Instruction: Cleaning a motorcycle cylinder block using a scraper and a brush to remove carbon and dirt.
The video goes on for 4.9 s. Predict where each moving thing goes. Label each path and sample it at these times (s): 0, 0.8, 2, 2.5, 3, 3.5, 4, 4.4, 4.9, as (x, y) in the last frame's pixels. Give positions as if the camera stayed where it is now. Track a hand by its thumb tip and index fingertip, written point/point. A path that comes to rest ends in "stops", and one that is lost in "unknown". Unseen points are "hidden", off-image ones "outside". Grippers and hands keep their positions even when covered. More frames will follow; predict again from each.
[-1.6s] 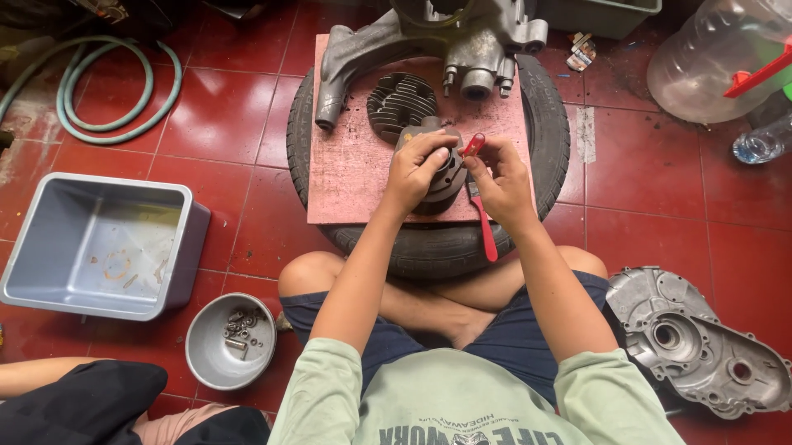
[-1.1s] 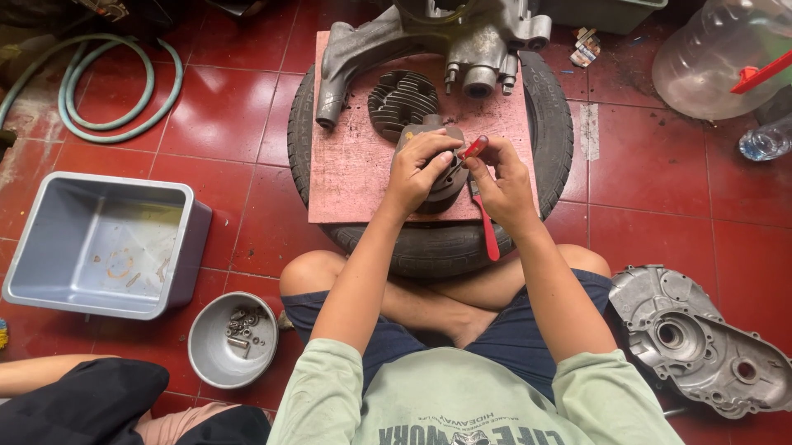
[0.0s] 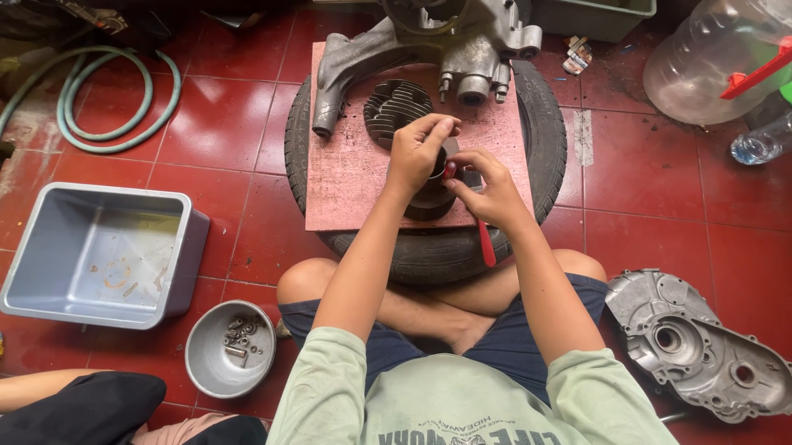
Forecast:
left hand: (449, 122)/(462, 125) (461, 134)/(459, 137) (464, 147)/(462, 142) (464, 147)/(463, 141) (463, 146)/(461, 141) (457, 136)/(462, 141) (455, 135)/(460, 138) (459, 141)/(460, 137) (458, 141)/(462, 137)
right hand: (445, 182)/(449, 159) (436, 193)/(457, 156) (448, 183)/(451, 164) (442, 186)/(450, 164) (437, 192)/(449, 166) (451, 183)/(446, 176) (443, 188)/(444, 178) (433, 194)/(446, 181) (432, 197)/(451, 166)

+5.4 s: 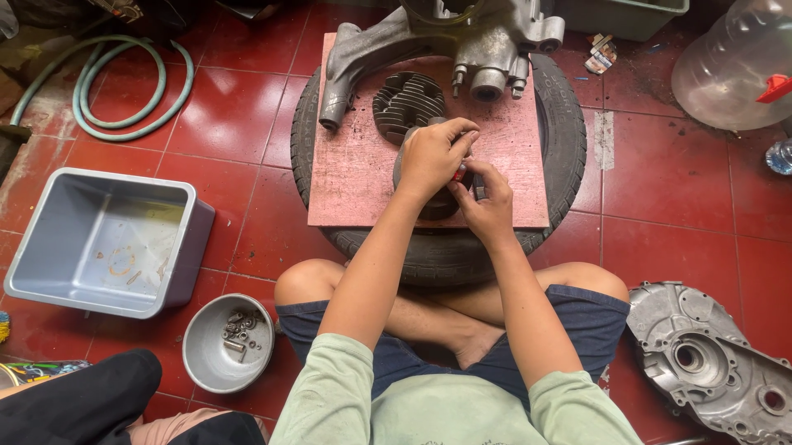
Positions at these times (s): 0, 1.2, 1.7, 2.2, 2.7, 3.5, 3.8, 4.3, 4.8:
left hand: (471, 136)/(478, 130) (469, 135)/(476, 130) (469, 143)/(475, 142) (472, 173)/(453, 164) (466, 173)/(458, 163) stops
right hand: (448, 183)/(461, 166) (455, 182)/(461, 166) (458, 177)/(457, 164) (442, 187)/(461, 162) (464, 172)/(458, 165) (451, 180)/(459, 167) (456, 176)/(458, 169) (444, 185)/(455, 169) (450, 180)/(458, 168)

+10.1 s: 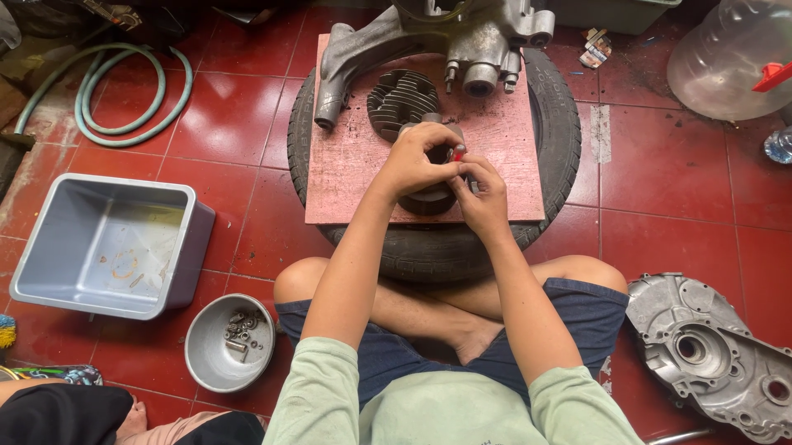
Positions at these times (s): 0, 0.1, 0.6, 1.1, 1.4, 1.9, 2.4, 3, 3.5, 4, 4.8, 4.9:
red-handled scraper: (457, 158) (457, 156) (456, 157) (455, 156) (456, 156) (457, 156) (458, 151) (478, 135) (463, 112) (452, 113) (458, 113) (459, 111)
left hand: (461, 168)/(456, 153) (461, 166)/(455, 157) (466, 169)/(460, 151) (469, 164)/(454, 157) (463, 163)/(457, 156) (466, 164)/(456, 155) (470, 165)/(456, 155) (462, 134)/(468, 134) (471, 125)/(478, 106) (472, 118)/(455, 115) (466, 118)/(463, 109) (471, 117)/(462, 111)
right hand: (445, 173)/(450, 172) (445, 174)/(448, 173) (447, 172)/(448, 171) (443, 173)/(448, 168) (446, 172)/(450, 172) (444, 172)/(448, 171) (447, 171)/(450, 169) (455, 155)/(461, 150) (448, 140)/(451, 139) (463, 133)/(469, 110) (453, 121)/(446, 115) (441, 126)/(457, 117)

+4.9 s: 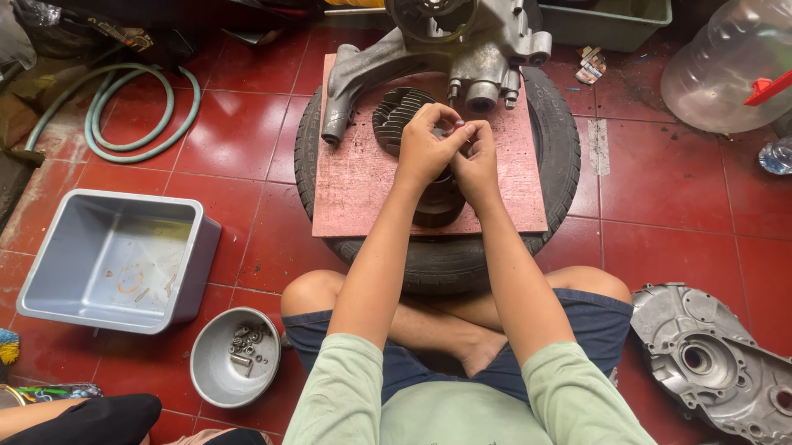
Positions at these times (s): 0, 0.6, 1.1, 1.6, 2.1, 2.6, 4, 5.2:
right hand: (441, 140)/(456, 131) (452, 135)/(458, 133) (444, 144)/(457, 132) (462, 138)/(456, 130) (463, 138)/(451, 131) (449, 144)/(455, 129) (454, 144)/(446, 144) (464, 136)/(444, 142)

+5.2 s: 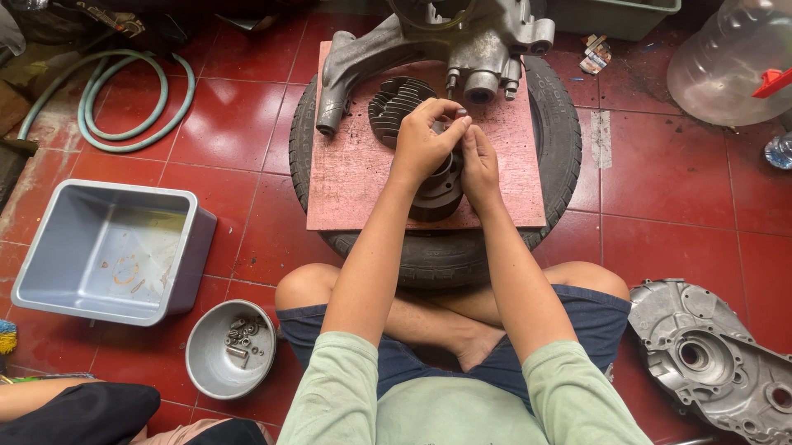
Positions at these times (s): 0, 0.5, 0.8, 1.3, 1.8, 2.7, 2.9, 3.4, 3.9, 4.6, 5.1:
left hand: (468, 122)/(463, 116) (466, 125)/(465, 114) (468, 126)/(463, 115) (467, 126)/(464, 113) (470, 123)/(461, 118) (463, 126)/(462, 111) (460, 140)/(465, 118) (462, 143)/(462, 130) stops
right hand: (468, 130)/(447, 135) (464, 133)/(444, 129) (463, 135)/(450, 143) (457, 138)/(447, 141) (451, 141)/(452, 140) (455, 144)/(455, 137) (459, 142)/(459, 145) (458, 146)/(457, 141) stops

